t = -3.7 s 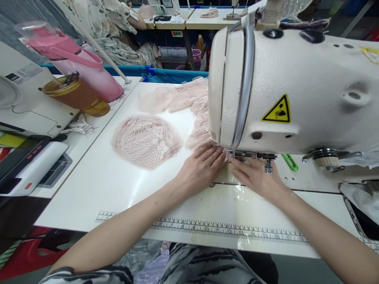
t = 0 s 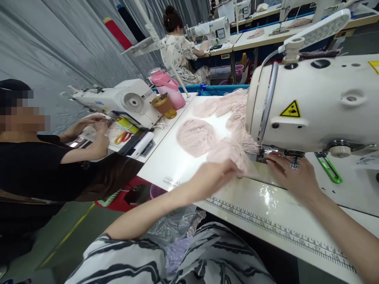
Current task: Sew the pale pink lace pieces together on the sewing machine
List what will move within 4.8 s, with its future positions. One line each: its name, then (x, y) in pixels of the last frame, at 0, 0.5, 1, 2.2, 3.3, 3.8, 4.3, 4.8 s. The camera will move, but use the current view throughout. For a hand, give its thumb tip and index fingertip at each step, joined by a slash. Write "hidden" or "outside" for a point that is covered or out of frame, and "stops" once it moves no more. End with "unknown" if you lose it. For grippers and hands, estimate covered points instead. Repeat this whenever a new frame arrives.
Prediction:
pale pink lace piece: (231, 156) (247, 180) (239, 164) (240, 159) (247, 158) (245, 157) (243, 154) (242, 152)
left hand: (234, 171)/(236, 172) (253, 185)/(253, 180) (256, 170)/(265, 159) (253, 165)/(261, 157) (248, 161)/(248, 164) (253, 163)/(256, 164) (249, 166)/(261, 160) (242, 163)/(259, 158)
right hand: (270, 161)/(267, 157) (276, 168)/(259, 169) (275, 165)/(262, 162) (273, 163)/(263, 161) (267, 169)/(263, 169) (266, 169)/(259, 171) unknown

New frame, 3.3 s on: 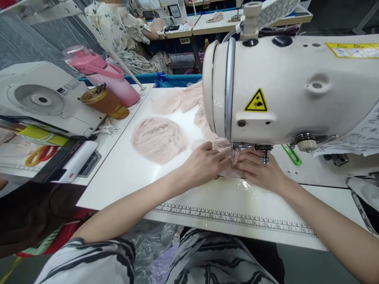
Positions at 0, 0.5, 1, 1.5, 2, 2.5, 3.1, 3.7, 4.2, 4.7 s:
pale pink lace piece: (220, 158) (218, 156) (216, 153) (215, 152) (214, 151) (213, 151) (213, 152) (214, 151) (213, 149) (216, 150)
left hand: (221, 161)/(222, 164) (227, 163)/(230, 162) (223, 166)/(234, 157) (215, 164)/(233, 155) (219, 162)/(231, 154) (223, 164)/(230, 154) (225, 163)/(231, 153) (225, 164)/(232, 158) (223, 160)/(227, 156) (220, 163)/(221, 166)

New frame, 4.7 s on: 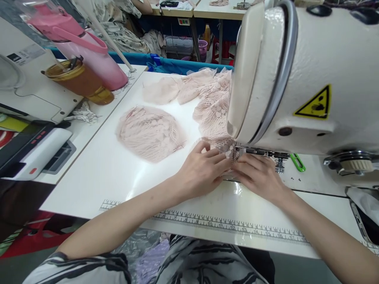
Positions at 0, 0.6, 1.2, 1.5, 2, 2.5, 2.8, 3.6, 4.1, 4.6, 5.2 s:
left hand: (224, 167)/(225, 170) (229, 172)/(228, 167) (226, 166)/(230, 164) (222, 170)/(235, 157) (223, 170)/(235, 157) (224, 170)/(235, 156) (226, 171)/(236, 156) (229, 172)/(237, 157) (232, 173)/(239, 161) (226, 168)/(234, 159) (226, 169)/(230, 159)
right hand: (238, 170)/(233, 167) (239, 174)/(235, 174) (237, 169)/(232, 172) (239, 169)/(231, 170) (238, 166)/(232, 171) (238, 167)/(231, 170) (240, 169)/(233, 169) (248, 165)/(237, 160) (250, 165)/(239, 161) (244, 166)/(236, 164) (239, 171)/(235, 173)

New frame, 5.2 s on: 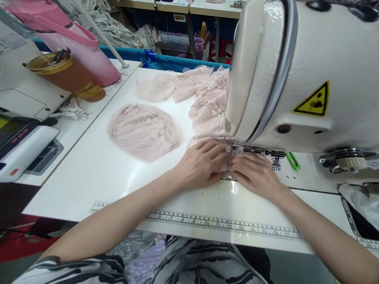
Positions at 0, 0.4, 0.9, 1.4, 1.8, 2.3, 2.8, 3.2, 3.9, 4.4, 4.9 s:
pale pink lace piece: (213, 149) (208, 150) (204, 150) (205, 151) (206, 151) (212, 153) (213, 153) (213, 152) (213, 151) stops
left hand: (223, 168)/(227, 158) (226, 169)/(220, 174) (223, 171)/(218, 177) (222, 170)/(216, 176) (222, 170)/(215, 177) (226, 174)/(220, 178) (224, 179)/(232, 157) (223, 179)/(234, 158) (224, 177)/(234, 157) (225, 174)/(233, 156) (225, 173)/(235, 155)
right hand: (236, 170)/(232, 172) (233, 179)/(229, 180) (234, 179)/(228, 182) (235, 180)/(228, 181) (235, 181)/(230, 181) (233, 180)/(230, 184) (234, 179)/(228, 181) (236, 179)/(228, 181) (237, 178)/(229, 180) (240, 174)/(230, 177) (244, 169)/(236, 173)

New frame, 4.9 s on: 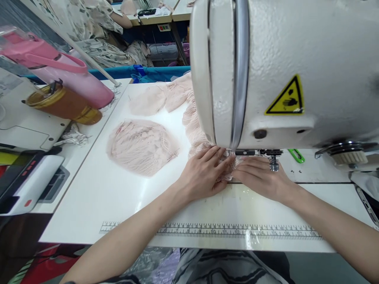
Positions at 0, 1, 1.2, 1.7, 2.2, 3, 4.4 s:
pale pink lace piece: (211, 154) (211, 150) (209, 149) (208, 148) (207, 148) (208, 150) (208, 146)
left hand: (226, 176)/(233, 157) (226, 173)/(232, 165) (224, 171)/(228, 163) (222, 167)/(226, 159) (224, 166)/(227, 157) (228, 169)/(232, 159) (227, 166)/(229, 155)
right hand: (244, 171)/(236, 175) (240, 170)/(232, 172) (236, 168)/(228, 171) (237, 167)/(228, 167) (240, 164)/(229, 164) (244, 158)/(233, 156) (236, 168)/(233, 157)

